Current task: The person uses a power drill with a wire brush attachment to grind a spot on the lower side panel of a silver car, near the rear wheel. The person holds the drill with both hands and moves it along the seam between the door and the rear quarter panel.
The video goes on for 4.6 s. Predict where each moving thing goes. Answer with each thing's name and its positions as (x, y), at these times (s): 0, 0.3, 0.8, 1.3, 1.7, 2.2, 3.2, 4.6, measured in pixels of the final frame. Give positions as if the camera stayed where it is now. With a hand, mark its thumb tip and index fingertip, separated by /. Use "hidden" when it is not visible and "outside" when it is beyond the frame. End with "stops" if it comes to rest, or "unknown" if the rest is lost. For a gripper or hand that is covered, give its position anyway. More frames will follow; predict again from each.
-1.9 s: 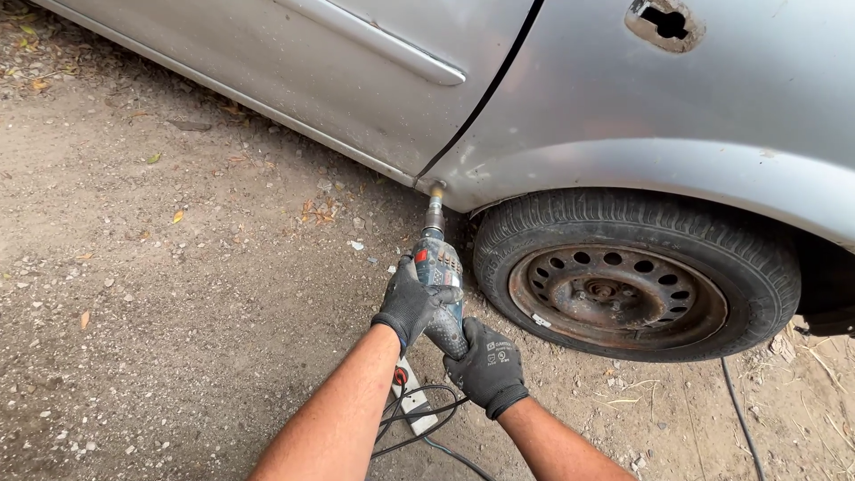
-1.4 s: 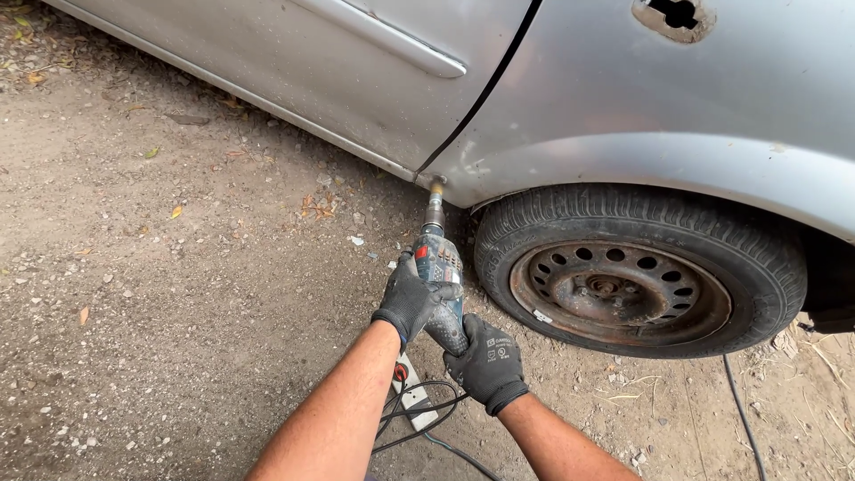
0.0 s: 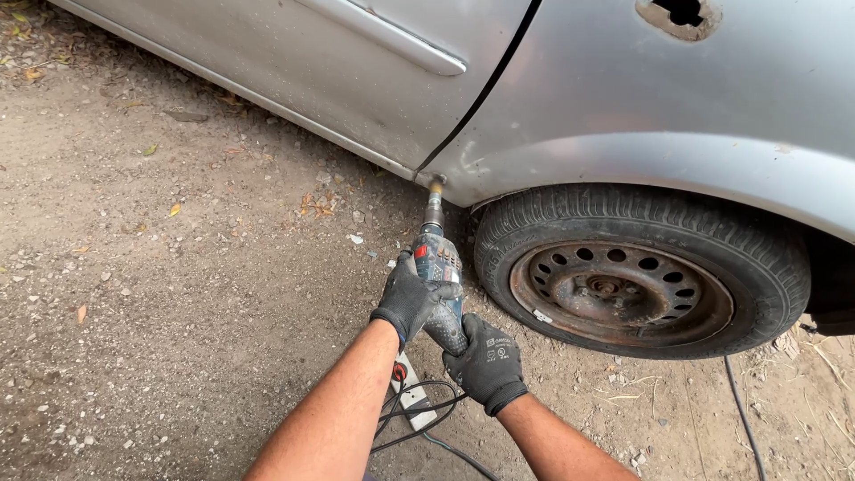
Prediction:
blue corded power drill with wire brush: (438, 267) (446, 273) (445, 276) (438, 268) (447, 274) (465, 276) (457, 275) (465, 278)
left hand: (458, 290)/(434, 258) (464, 296)/(448, 270) (465, 300)/(448, 275) (453, 285)/(441, 262) (462, 288)/(450, 266) (480, 289)/(473, 273) (471, 292)/(460, 268) (479, 301)/(470, 276)
right hand: (447, 354)/(461, 337) (449, 361)/(464, 343) (453, 364)/(466, 344) (453, 357)/(469, 331) (456, 363)/(470, 343) (476, 363)/(491, 343) (463, 364)/(477, 341) (461, 371)/(482, 352)

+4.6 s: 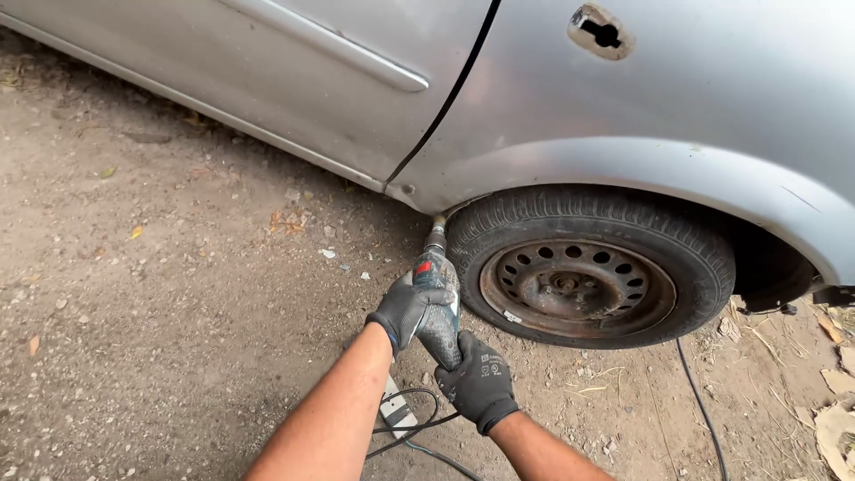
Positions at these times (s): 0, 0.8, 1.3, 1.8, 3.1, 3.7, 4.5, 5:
blue corded power drill with wire brush: (436, 281) (445, 275) (434, 280) (436, 279) (436, 277) (433, 278) (317, 306) (298, 306)
left hand: (451, 299)/(441, 277) (459, 295)/(452, 271) (447, 295)/(439, 274) (449, 296)/(444, 277) (450, 289)/(442, 268) (446, 288)/(436, 269) (361, 300)/(320, 296) (338, 293)/(300, 290)
right hand: (437, 371)/(456, 351) (450, 365)/(461, 348) (440, 367)/(454, 351) (438, 367)/(457, 345) (446, 361)/(457, 339) (444, 360)/(456, 342) (383, 389)/(382, 370) (376, 373)/(383, 374)

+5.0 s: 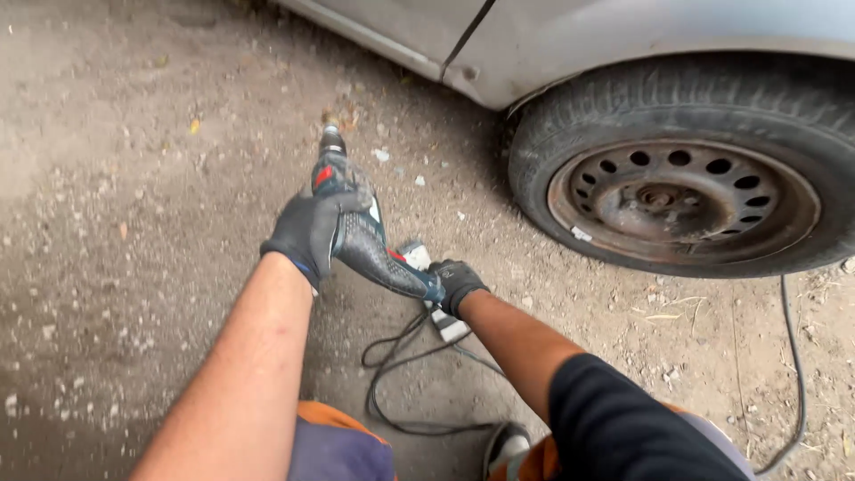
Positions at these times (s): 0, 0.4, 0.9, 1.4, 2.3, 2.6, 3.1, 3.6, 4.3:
blue corded power drill with wire brush: (346, 214) (378, 201) (460, 198) (468, 172) (471, 168) stops
left hand: (387, 201)/(349, 196) (411, 186)/(380, 181) (475, 211)/(463, 186) (493, 181)/(468, 156) stops
right hand: (430, 285)/(437, 285) (408, 300)/(426, 232) (466, 290)/(486, 266) (485, 260)/(505, 240) (488, 257)/(507, 236) stops

